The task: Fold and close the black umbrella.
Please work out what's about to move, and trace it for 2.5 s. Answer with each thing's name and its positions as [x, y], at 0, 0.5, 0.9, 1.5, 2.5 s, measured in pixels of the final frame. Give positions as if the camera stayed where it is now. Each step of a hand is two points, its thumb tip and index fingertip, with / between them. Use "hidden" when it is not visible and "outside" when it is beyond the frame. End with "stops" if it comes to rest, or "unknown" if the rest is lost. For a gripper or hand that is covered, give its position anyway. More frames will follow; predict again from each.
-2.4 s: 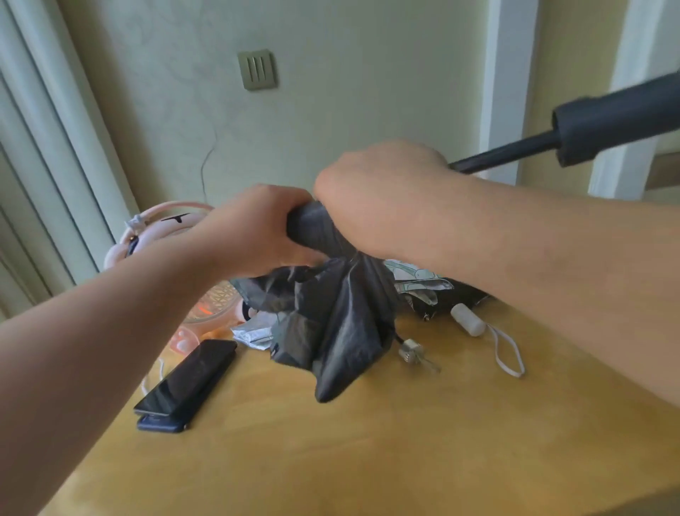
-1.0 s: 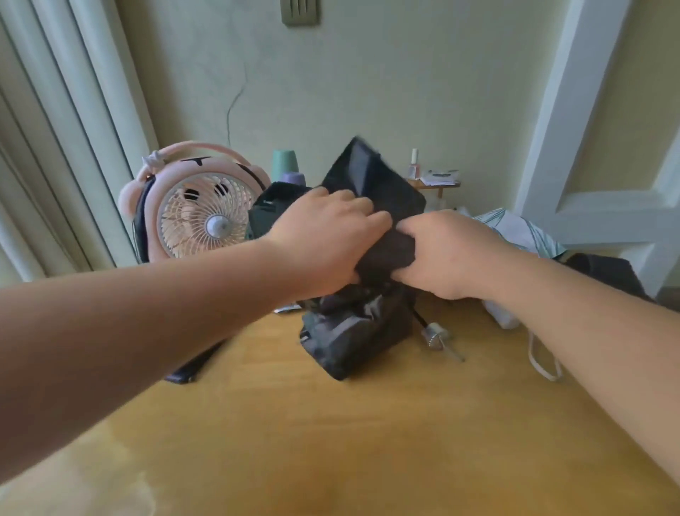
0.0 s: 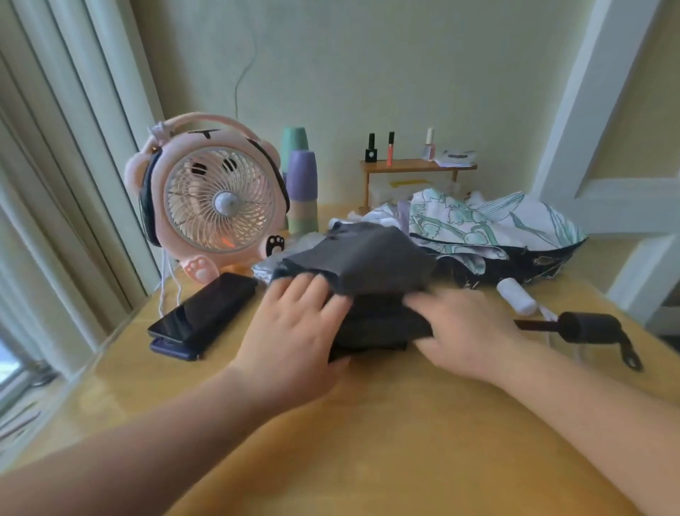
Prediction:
black folding umbrella: [372, 298] [368, 314] [372, 296] [412, 302] [380, 313]
left hand: [349, 356]/[338, 304] [331, 313]/[288, 260] [476, 447]/[442, 327] [421, 335]/[408, 256] [410, 268]/[366, 177]
right hand: [409, 328]/[403, 307] [393, 312]/[403, 299] [398, 389]/[389, 341] [465, 222]/[475, 221] [388, 284]/[423, 276]

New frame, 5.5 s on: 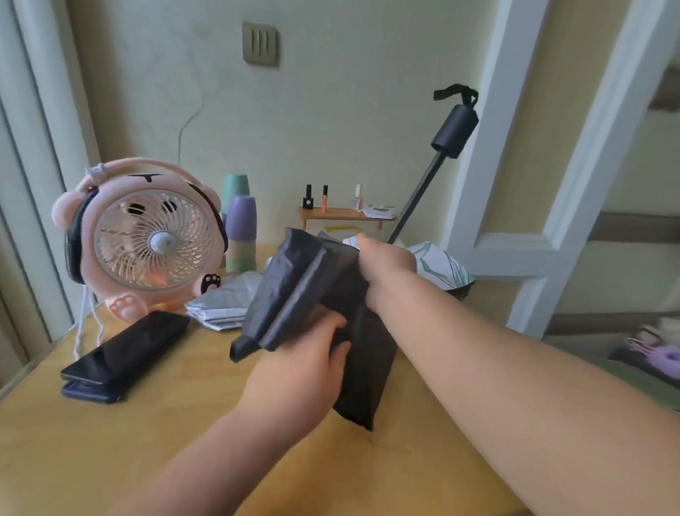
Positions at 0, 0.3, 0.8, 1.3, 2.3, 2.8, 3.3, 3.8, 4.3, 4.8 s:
black folding umbrella: [340, 293] [347, 305] [352, 310] [313, 292] [292, 326] [282, 306] [329, 355] [288, 375] [303, 383] [302, 366]
left hand: [356, 345]/[353, 328] [345, 322]/[323, 275] [293, 263]/[297, 280] [330, 341]/[294, 284] [299, 354]/[323, 332] [281, 333]/[289, 314] [319, 372]/[317, 341] [292, 305]/[282, 281] [279, 390]/[280, 362] [282, 367]/[271, 360]
right hand: [361, 236]/[365, 252] [349, 235]/[362, 253] [364, 242]/[370, 260] [335, 237]/[333, 259] [305, 256]/[313, 286] [346, 284]/[375, 275] [347, 371]/[355, 371] [350, 353]/[339, 345] [366, 387]/[336, 347] [348, 365]/[342, 352]

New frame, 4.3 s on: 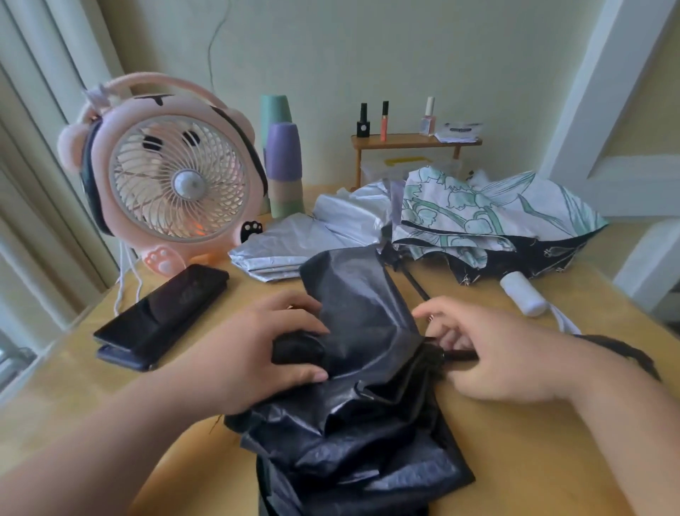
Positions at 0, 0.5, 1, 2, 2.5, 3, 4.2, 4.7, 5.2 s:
black folding umbrella: [361, 367] [359, 343] [347, 358] [345, 367] [347, 360] [345, 381] [395, 127] [356, 307] [356, 296]
left hand: [328, 379]/[331, 337] [332, 349]/[319, 335] [313, 338]/[300, 273] [300, 381]/[323, 272] [219, 255]/[247, 254] [370, 366]/[381, 347] [317, 86]/[334, 74] [304, 311]/[314, 303] [304, 317]/[313, 303]
right hand: [447, 376]/[405, 320] [421, 343]/[412, 326] [438, 365]/[424, 348] [413, 375]/[411, 323] [417, 373]/[392, 349] [437, 368]/[358, 352] [468, 162]/[471, 111] [414, 333]/[397, 302] [407, 320]/[390, 296]

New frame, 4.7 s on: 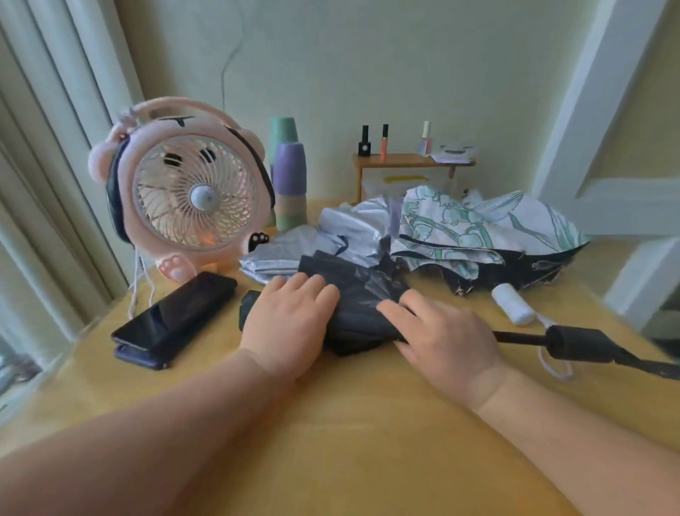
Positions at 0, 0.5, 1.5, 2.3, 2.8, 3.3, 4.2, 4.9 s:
black folding umbrella: [356, 312] [356, 302] [332, 330] [328, 373] [338, 365] [327, 392] [332, 415] [327, 427]
left hand: [307, 315]/[317, 308] [307, 321]/[315, 308] [309, 319]/[299, 288] [279, 329]/[303, 373] [298, 356]/[309, 329] [297, 371]/[309, 327] outside outside
right hand: [409, 338]/[393, 308] [403, 326]/[387, 302] [368, 337]/[381, 312] [375, 399]/[367, 385] unknown

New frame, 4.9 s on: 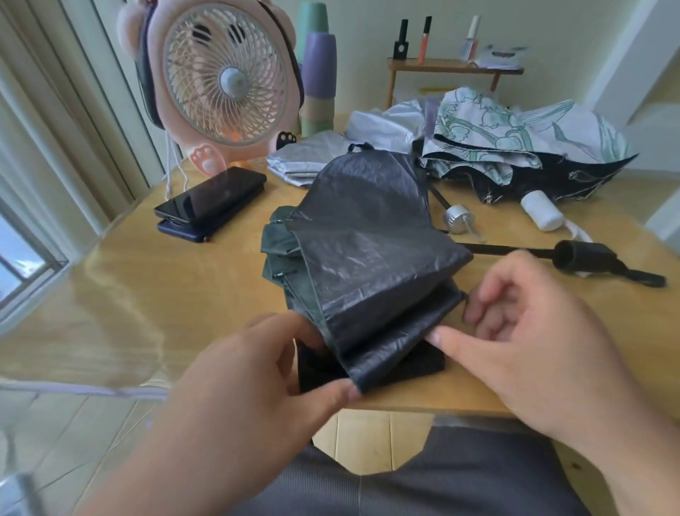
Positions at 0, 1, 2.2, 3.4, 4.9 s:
left hand: [373, 390]/[332, 349] [353, 370]/[312, 427] [275, 303]/[264, 283] [351, 368]/[311, 275] [384, 350]/[378, 328]
right hand: [421, 341]/[470, 306] [450, 353]/[450, 325] [436, 344]/[409, 327] [439, 320]/[441, 270] [416, 359]/[416, 362]

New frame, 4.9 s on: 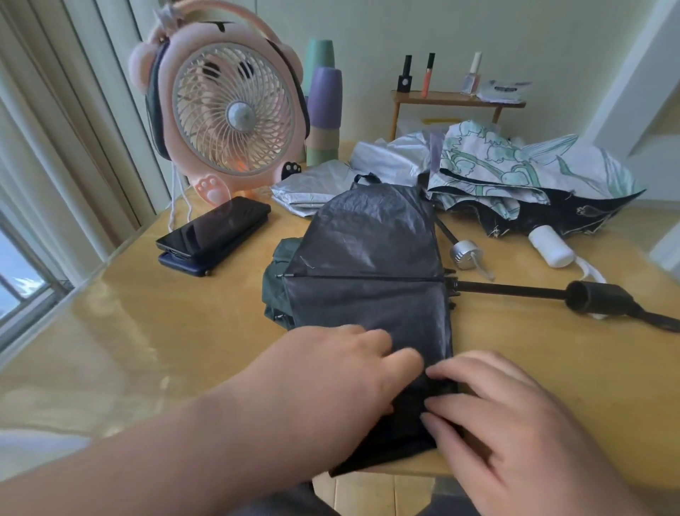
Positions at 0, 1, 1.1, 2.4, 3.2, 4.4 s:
left hand: [393, 404]/[386, 379] [387, 421]/[401, 380] [391, 425]/[398, 382] [352, 352]/[324, 307] [349, 399]/[335, 346] [324, 386]/[325, 378]
right hand: [428, 415]/[427, 417] [420, 211]/[412, 179] [434, 268]/[420, 250] [456, 335]/[456, 306] [452, 333]/[463, 298] [472, 359]/[460, 351]

